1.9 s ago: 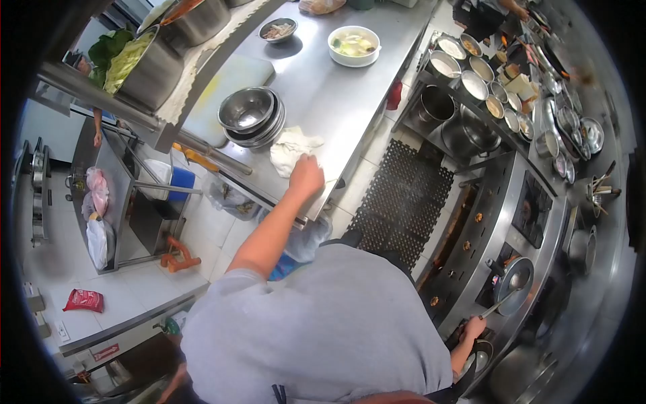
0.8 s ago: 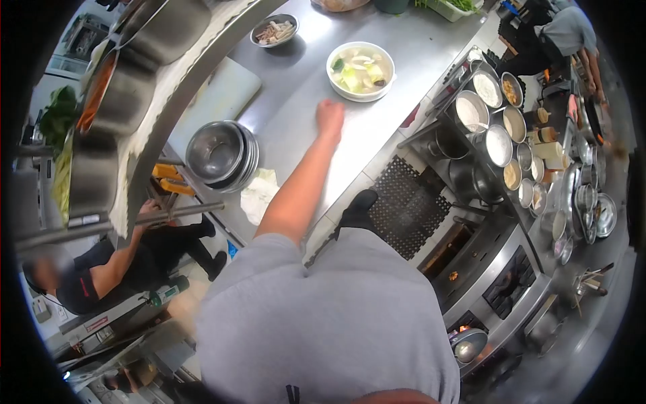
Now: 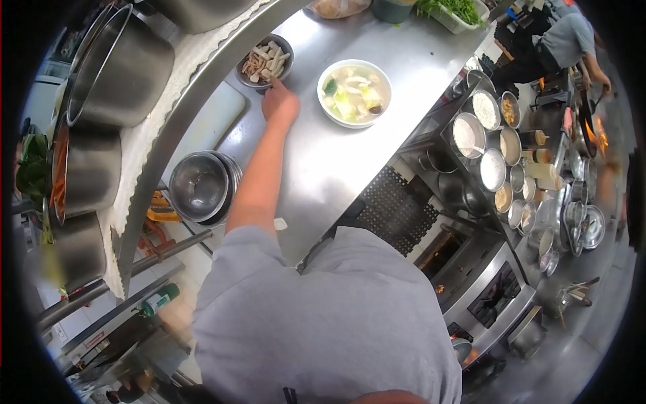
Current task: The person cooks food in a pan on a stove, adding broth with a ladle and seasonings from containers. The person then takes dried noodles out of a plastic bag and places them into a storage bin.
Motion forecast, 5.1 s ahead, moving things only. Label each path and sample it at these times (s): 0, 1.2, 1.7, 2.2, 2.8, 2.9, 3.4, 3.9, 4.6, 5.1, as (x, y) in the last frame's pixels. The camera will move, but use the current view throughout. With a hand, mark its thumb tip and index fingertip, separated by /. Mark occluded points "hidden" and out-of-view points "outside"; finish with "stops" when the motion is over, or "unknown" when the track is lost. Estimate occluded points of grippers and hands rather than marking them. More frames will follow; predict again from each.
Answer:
long steel ladle with wooden grip: hidden outside outside outside outside outside (452, 386) (434, 379) (443, 370) (493, 357)
gray nonstick frying pan: (460, 349) (447, 355) (449, 358) stops
small steel ingredient bowl: (264, 62) hidden (281, 98) stops
left hand: (286, 93)/(271, 82) (426, 358)/(421, 356) (426, 307)/(419, 299) (408, 260)/(398, 254) (406, 202)/(397, 199) (393, 199)/(389, 195) (406, 248)/(398, 240) (423, 360)/(418, 354) (381, 207)/(375, 203) (406, 191)/(406, 192)
right hand: (447, 336)/(444, 336) outside outside outside outside outside (440, 395)/(438, 394) (414, 373)/(414, 371) (422, 375)/(424, 381) (526, 287)/(539, 287)

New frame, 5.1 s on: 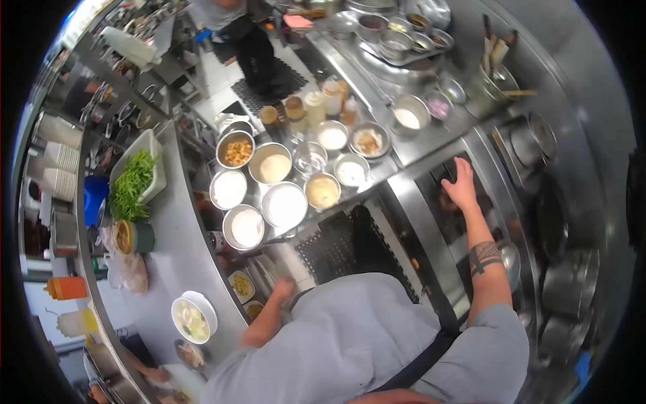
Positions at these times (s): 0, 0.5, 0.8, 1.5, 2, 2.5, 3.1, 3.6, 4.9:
long steel ladle with wooden grip: (508, 265) (508, 265) (508, 265) (508, 265) (508, 265) (508, 265) (499, 325) (505, 346) (463, 357)
handful of sliced red onion: (438, 106) (438, 106) (433, 105) (447, 103) (504, 227) (495, 285) stops
left hand: (292, 283)/(295, 281) (299, 268)/(295, 269) (314, 230)/(313, 236) (294, 248)/(296, 250) (286, 275)/(286, 274) (295, 293)/(295, 294) (379, 332)/(378, 331) (394, 337)/(390, 336) (198, 365)/(201, 363)
right hand: (447, 180)/(457, 157) (428, 112)/(428, 92) (426, 112)/(427, 103) (446, 86)/(446, 94) (514, 214)/(514, 219) (536, 267)/(533, 270) (477, 340)/(474, 330) (483, 356)/(487, 347) (478, 348)/(475, 350)

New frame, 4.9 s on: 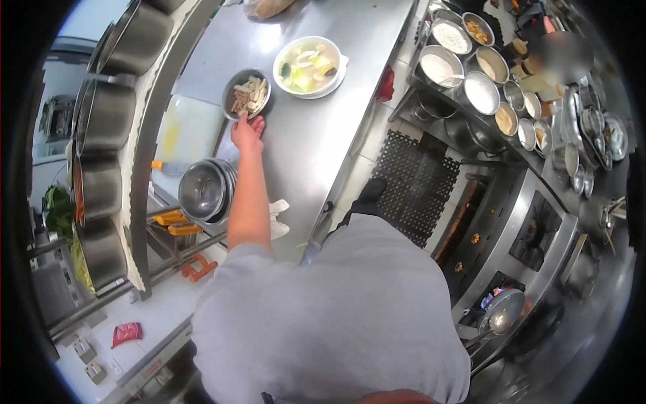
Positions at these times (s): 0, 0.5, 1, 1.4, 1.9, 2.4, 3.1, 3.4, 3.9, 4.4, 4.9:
long steel ladle with wooden grip: (482, 335) (492, 333) (485, 347) (482, 348) (479, 374) (482, 378) (469, 355) (472, 350) outside outside outside
small steel ingredient bowl: (246, 95) (242, 98) (330, 140) (495, 240) (517, 332) (526, 334) (311, 151) (259, 129) stops
left hand: (243, 113)/(245, 116) (255, 115)/(254, 110) (328, 176)/(333, 167) (482, 259)/(485, 251) (517, 324)/(518, 319) (526, 322)/(529, 318) (324, 199)/(320, 197) (349, 181)/(354, 180) (444, 292)/(440, 288) (391, 268)/(387, 267) (402, 271)/(399, 268)
right hand: (457, 347)/(453, 347) (462, 343)/(465, 343) (453, 368)/(465, 365) (448, 374)/(460, 369) (439, 399)/(453, 395) (439, 402)/(455, 398) (431, 354)/(436, 356) (438, 352)/(437, 352) outside outside outside

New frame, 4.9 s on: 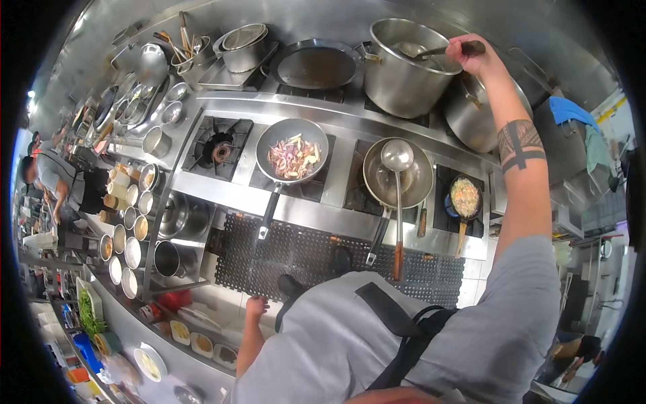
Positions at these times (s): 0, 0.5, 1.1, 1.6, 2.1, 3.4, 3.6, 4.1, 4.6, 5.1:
long steel ladle with wooden grip: (436, 52) (423, 41) (362, 72) (295, 193) (361, 104) (432, 48) (436, 38) (394, 39) (296, 179) (397, 74)
left hand: (265, 297)/(266, 299) (244, 320)/(245, 321) (229, 310)/(229, 312) (230, 313)/(231, 315) (270, 212)/(272, 217) (266, 320)/(261, 312) (245, 299)/(247, 302) (247, 318)/(246, 321) (232, 306)/(233, 308) (253, 310)/(254, 313)
right hand: (454, 38)/(455, 44) (449, 22)/(446, 29) (403, 53)/(390, 70) (310, 227)/(311, 223) (392, 178)/(391, 142) (457, 29)/(450, 35) (461, 19)/(457, 27) (438, 21)/(423, 37) (316, 196)/(316, 197) (429, 139)/(424, 106)

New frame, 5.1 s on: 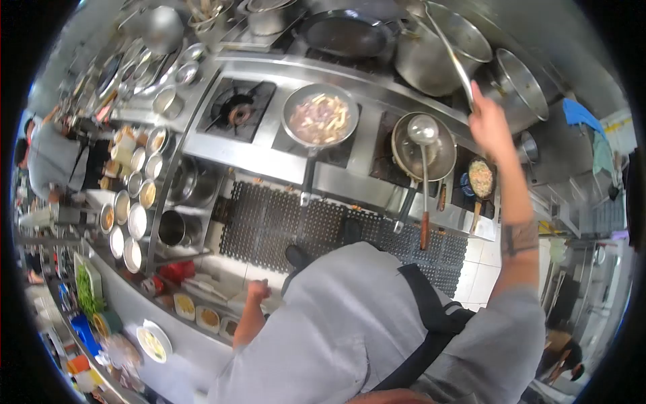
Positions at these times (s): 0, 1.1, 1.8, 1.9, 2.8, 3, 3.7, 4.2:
long steel ladle with wooden grip: (451, 53) (482, 24) (378, 107) (361, 132) (464, 47) (465, 43) (485, 16) (397, 88)
left hand: (267, 281)/(268, 283) (266, 279)/(268, 282) (251, 292)/(252, 297) (251, 289)/(252, 293) (283, 254)/(285, 256) (286, 268)/(287, 270) (265, 271)/(266, 274) (256, 286)/(256, 289)
right hand: (474, 114)/(472, 85) (508, 17)/(499, 22) (416, 110)/(406, 116) (382, 145)/(376, 145) (474, 47)/(473, 49) (484, 33)/(480, 33) (515, 8)/(508, 12) (443, 84)/(425, 89)

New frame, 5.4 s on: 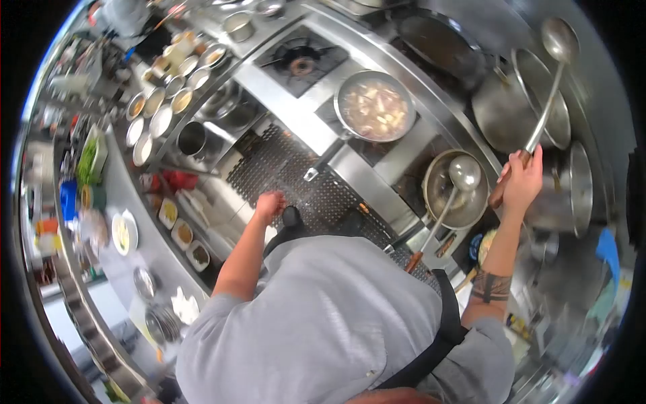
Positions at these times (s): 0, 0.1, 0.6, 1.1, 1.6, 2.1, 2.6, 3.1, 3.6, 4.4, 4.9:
long steel ladle with wooden grip: (547, 106) (532, 95) (525, 106) (550, 114) (587, 123) (476, 113) (332, 120) (183, 98) (136, 120) (145, 121) (142, 126)
small metal spoon: hidden hidden hidden hidden hidden hidden hidden hidden (188, 70) (174, 92) (174, 95)
left hand: (281, 190)/(285, 193) (273, 203)/(276, 206) (230, 232)/(231, 226) (232, 207)/(234, 206) (242, 212)/(244, 215) (224, 207)/(227, 209) (243, 180)/(252, 182) (177, 153)/(173, 159) (146, 150)/(144, 158) (149, 150)/(146, 160) (151, 151)/(149, 162)
right hand: (510, 155)/(525, 139) (494, 150)/(513, 137) (495, 134)/(502, 129) (560, 115)/(561, 119) (602, 136)/(596, 132) (530, 154)/(502, 139) (300, 185)/(320, 168) (223, 102)/(230, 99) (192, 70)/(194, 69) (183, 90)/(178, 91) (180, 92)/(179, 93)

